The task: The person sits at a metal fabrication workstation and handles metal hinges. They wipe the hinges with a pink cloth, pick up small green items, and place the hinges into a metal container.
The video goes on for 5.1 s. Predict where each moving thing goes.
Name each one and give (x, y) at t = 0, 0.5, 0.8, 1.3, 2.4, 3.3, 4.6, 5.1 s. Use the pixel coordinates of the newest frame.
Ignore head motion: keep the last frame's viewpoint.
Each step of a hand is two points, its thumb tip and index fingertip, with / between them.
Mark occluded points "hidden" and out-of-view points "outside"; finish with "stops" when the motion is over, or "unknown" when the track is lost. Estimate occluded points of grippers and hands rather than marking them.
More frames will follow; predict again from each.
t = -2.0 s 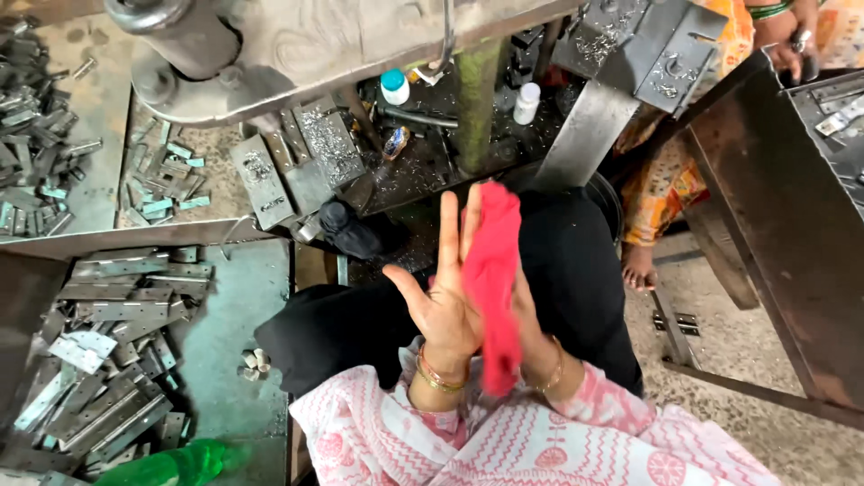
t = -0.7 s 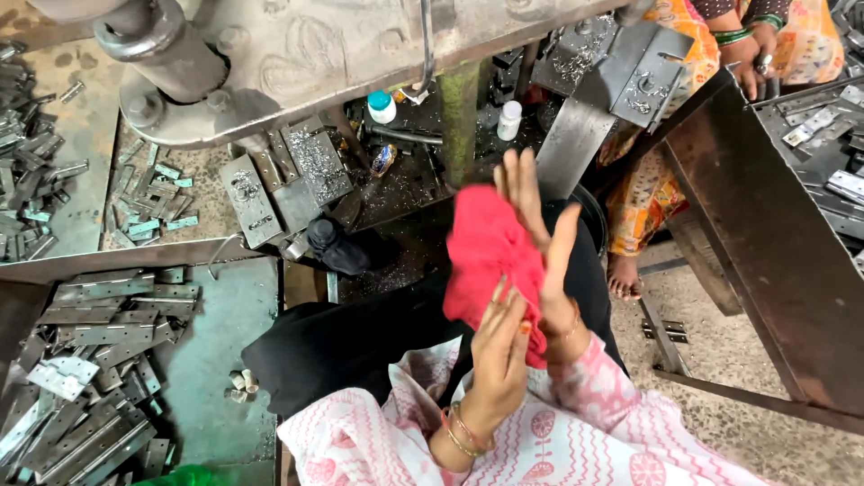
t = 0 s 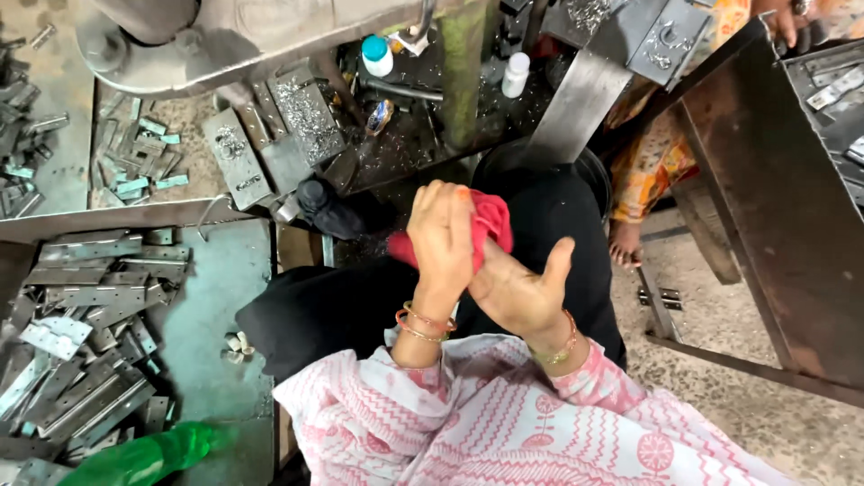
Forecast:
pink-red cloth: (479, 227) (431, 227) (493, 273) (540, 274) (476, 294) (422, 286) (445, 305) (444, 285)
left hand: (457, 192)/(463, 203) (417, 237)/(418, 194) (509, 276)/(469, 217) (500, 308)/(481, 263) (427, 288)/(470, 270) (386, 262)/(421, 232) (387, 258)/(434, 236) (412, 270)/(454, 244)
right hand: (572, 243)/(454, 224) (618, 180)/(530, 135) (654, 220)/(583, 113) (663, 357)/(614, 218) (454, 303)/(472, 256) (530, 304)/(504, 242) (594, 317)/(477, 281) (562, 331)/(538, 259)

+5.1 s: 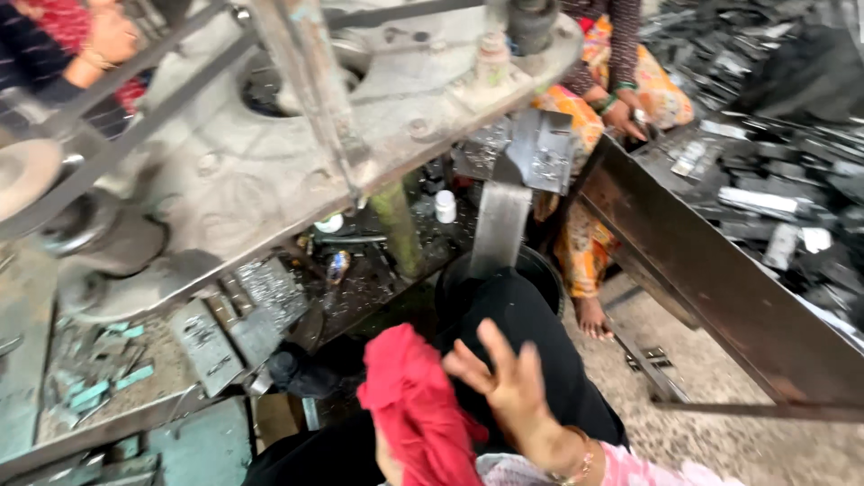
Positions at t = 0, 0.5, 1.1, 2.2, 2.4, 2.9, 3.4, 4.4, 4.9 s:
pink-red cloth: (416, 408) (418, 424) (418, 398) (462, 397) (468, 405) (467, 402) (438, 389) (409, 371) (444, 443)
left hand: (382, 401)/(417, 364) (369, 394)/(412, 361) (352, 389)/(388, 350) (428, 372)/(448, 352) (423, 370)/(441, 345) (400, 393)/(425, 370) (342, 393)/(390, 303) (351, 386)/(358, 314) (260, 427)/(304, 313)
right hand: (517, 431)/(478, 371) (582, 424)/(455, 391) (539, 333)/(450, 322) (425, 413)/(469, 323) (438, 441)/(448, 353) (446, 441)/(426, 382) (414, 402)/(403, 382) (379, 416)/(349, 396) (401, 481)/(379, 459)

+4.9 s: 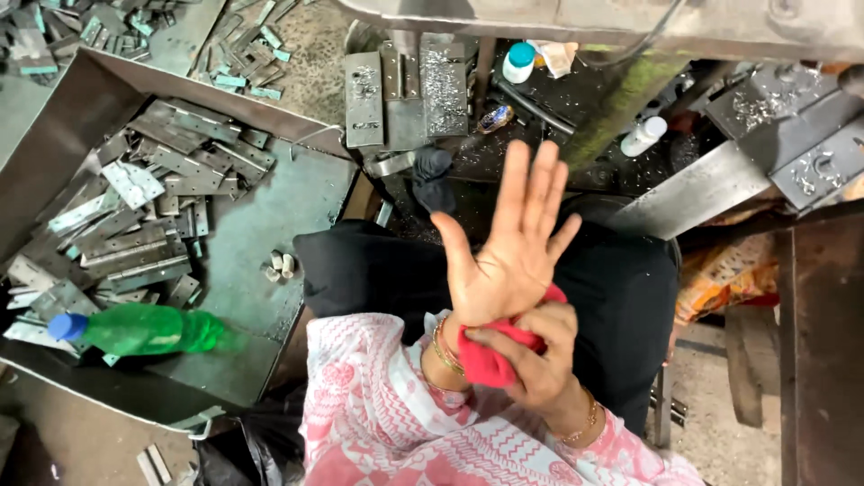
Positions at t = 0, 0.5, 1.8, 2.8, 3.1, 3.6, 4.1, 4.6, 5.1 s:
pink-red cloth: (499, 348) (545, 207) (298, 332) (189, 434) (189, 434) hidden hidden hidden hidden
small steel tin: hidden hidden hidden (177, 304) (209, 276) (299, 291) (413, 310) (503, 361) (500, 355)
left hand: (429, 217)/(526, 146) (421, 284)/(540, 225) (189, 394)/(183, 369) (245, 285)/(216, 268) (244, 277)/(217, 256) (289, 260)/(280, 253) (402, 320)/(407, 283) (502, 377)/(524, 352) (499, 370)/(521, 352)
right hand: (484, 354)/(484, 323) (555, 186)/(552, 162) (460, 252)/(424, 204) (588, 309)/(609, 281) (629, 300)/(667, 276) (683, 334)/(681, 333) (674, 314)/(693, 301) (656, 163)/(659, 144) (652, 154)/(653, 141)

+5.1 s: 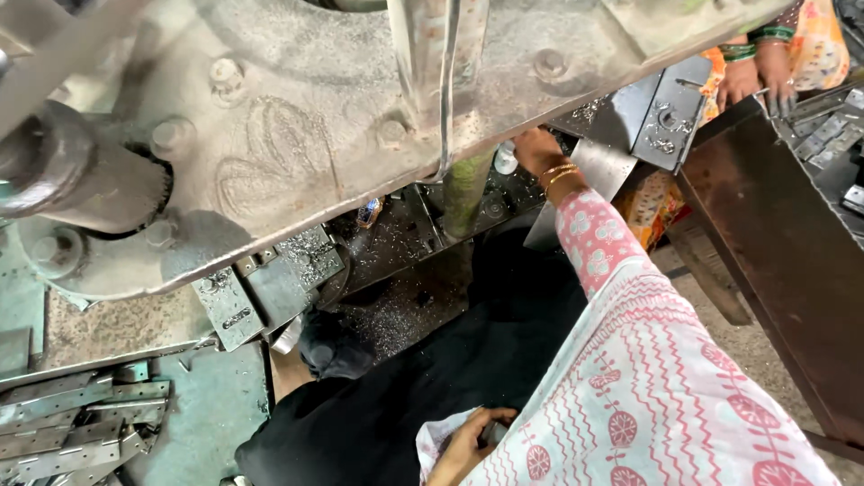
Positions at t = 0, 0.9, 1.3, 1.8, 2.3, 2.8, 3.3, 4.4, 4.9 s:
small steel tin: (494, 433) (498, 425) (495, 428) (492, 431) (495, 432) (497, 433) (493, 411) (571, 382) (577, 373)
left hand: (502, 446)/(512, 414) (514, 437)/(516, 410) (511, 426)/(515, 404) (500, 428)/(511, 415) (511, 433)/(516, 413) (514, 419)/(522, 400) (515, 400)/(518, 372) (500, 346)/(489, 316) (513, 365)/(499, 329)
right hand: (516, 149)/(511, 136) (517, 137)/(516, 125) (490, 146)/(498, 142) (499, 155)/(503, 142) (485, 130)/(489, 108) (523, 243)/(529, 214) (596, 395)/(613, 344) (548, 394)/(543, 351) (553, 379)/(555, 334)

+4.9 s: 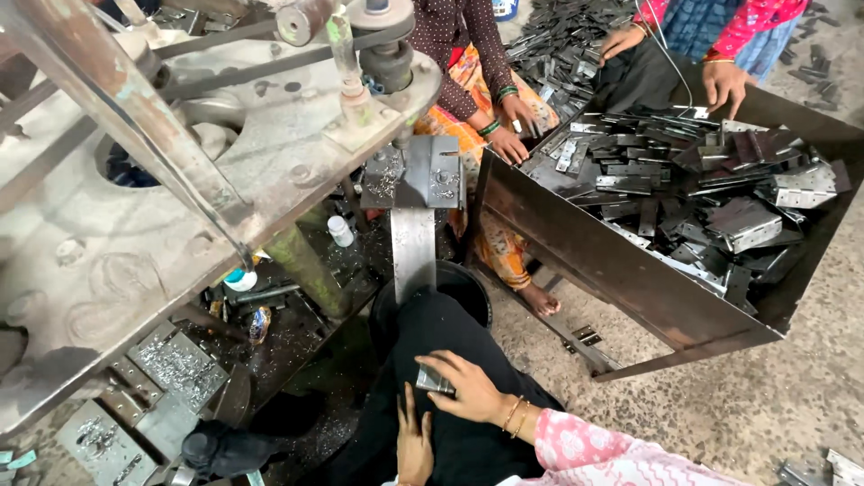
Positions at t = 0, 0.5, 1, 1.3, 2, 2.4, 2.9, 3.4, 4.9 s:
small steel tin: (435, 379) (424, 375) (407, 377) (389, 405) (383, 437) (388, 441) (390, 430) (391, 417) hidden
left hand: (425, 407)/(406, 381) (389, 405)/(378, 392) (355, 427)/(370, 405) (349, 431)/(366, 411) (362, 429)/(379, 416) (376, 426)/(383, 415) (379, 424)/(390, 417) (388, 415)/(393, 405) (427, 424)/(425, 407)
right hand: (433, 397)/(419, 357) (422, 397)/(409, 355) (394, 413)/(387, 372) (388, 426)/(377, 394) (375, 452)/(369, 422) (378, 452)/(380, 423) (385, 443)/(386, 428) (384, 425)/(377, 405) (409, 420)/(411, 403)

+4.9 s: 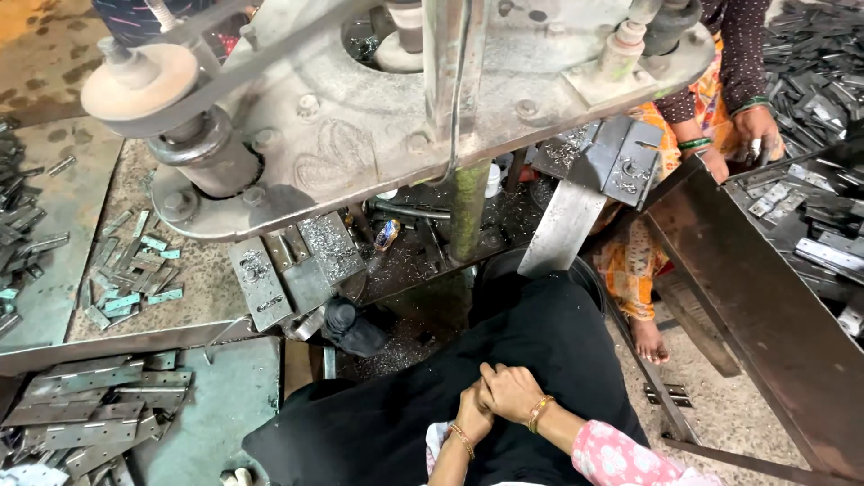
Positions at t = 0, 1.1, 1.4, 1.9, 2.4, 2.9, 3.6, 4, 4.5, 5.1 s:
small steel tin: hidden (441, 360) (446, 364) (448, 342) (444, 333) (447, 328) (443, 328) (444, 327) (449, 319) (458, 322)
left hand: (492, 398)/(497, 383) (454, 351)/(451, 339) (459, 354)/(455, 341) (392, 367)/(405, 311) (362, 354)/(399, 293) (364, 348)/(401, 289) (364, 345)/(400, 288) (362, 345)/(399, 289) (363, 347)/(401, 292) (402, 340)/(416, 308)
right hand: (482, 386)/(488, 372) (473, 339)/(459, 333) (461, 356)/(445, 339) (460, 355)/(454, 315) (452, 356)/(454, 305) (452, 358)/(459, 301) (446, 360)/(454, 306) (448, 358)/(457, 305) (457, 344)/(463, 297) (476, 322)/(464, 317)

